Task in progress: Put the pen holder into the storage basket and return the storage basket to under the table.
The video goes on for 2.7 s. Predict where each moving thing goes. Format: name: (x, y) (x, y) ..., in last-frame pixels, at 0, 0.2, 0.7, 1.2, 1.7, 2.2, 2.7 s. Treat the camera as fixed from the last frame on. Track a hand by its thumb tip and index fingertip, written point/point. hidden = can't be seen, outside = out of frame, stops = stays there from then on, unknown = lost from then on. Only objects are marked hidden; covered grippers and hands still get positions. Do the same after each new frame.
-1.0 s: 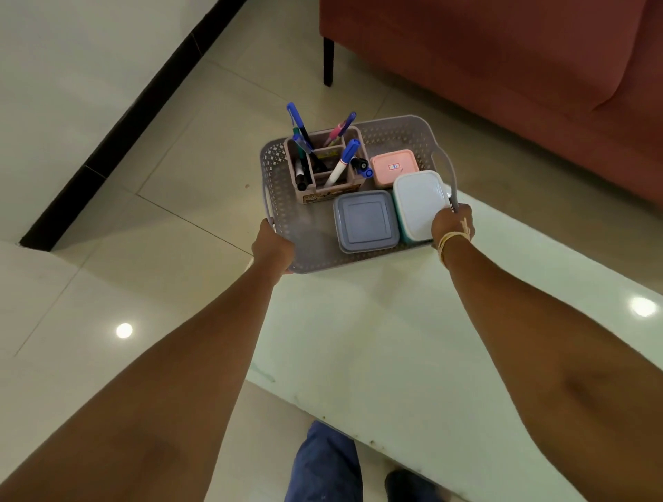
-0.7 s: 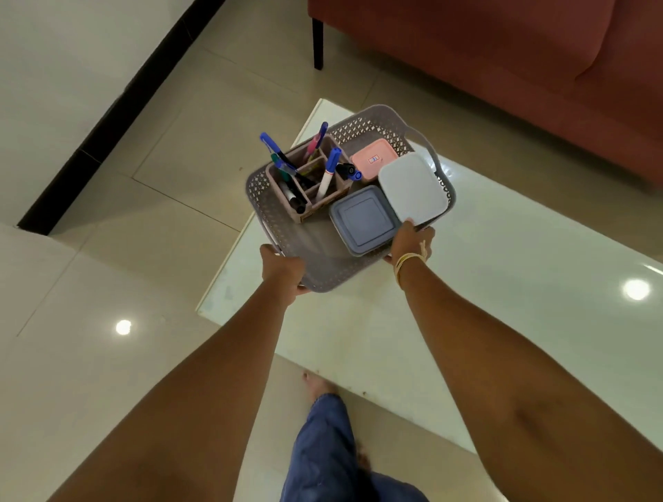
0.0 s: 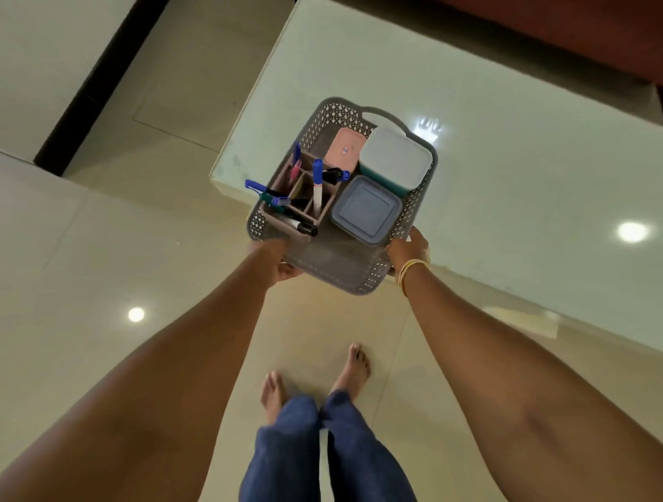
gray plastic storage basket with pen holder and containers: (343, 197) (332, 236) (280, 340) (285, 347) (323, 274) (342, 242) (346, 228)
left hand: (303, 248)/(293, 243) (270, 299)/(270, 284) (210, 408)/(214, 385) (225, 410)/(230, 391) (291, 305)/(293, 296) (318, 256)/(317, 254) (327, 243)/(321, 237)
right hand: (396, 246)/(401, 225) (386, 292)/(384, 266) (337, 399)/(332, 378) (334, 396)/(335, 373) (363, 301)/(366, 285) (381, 260)/(387, 245) (380, 254)/(378, 249)

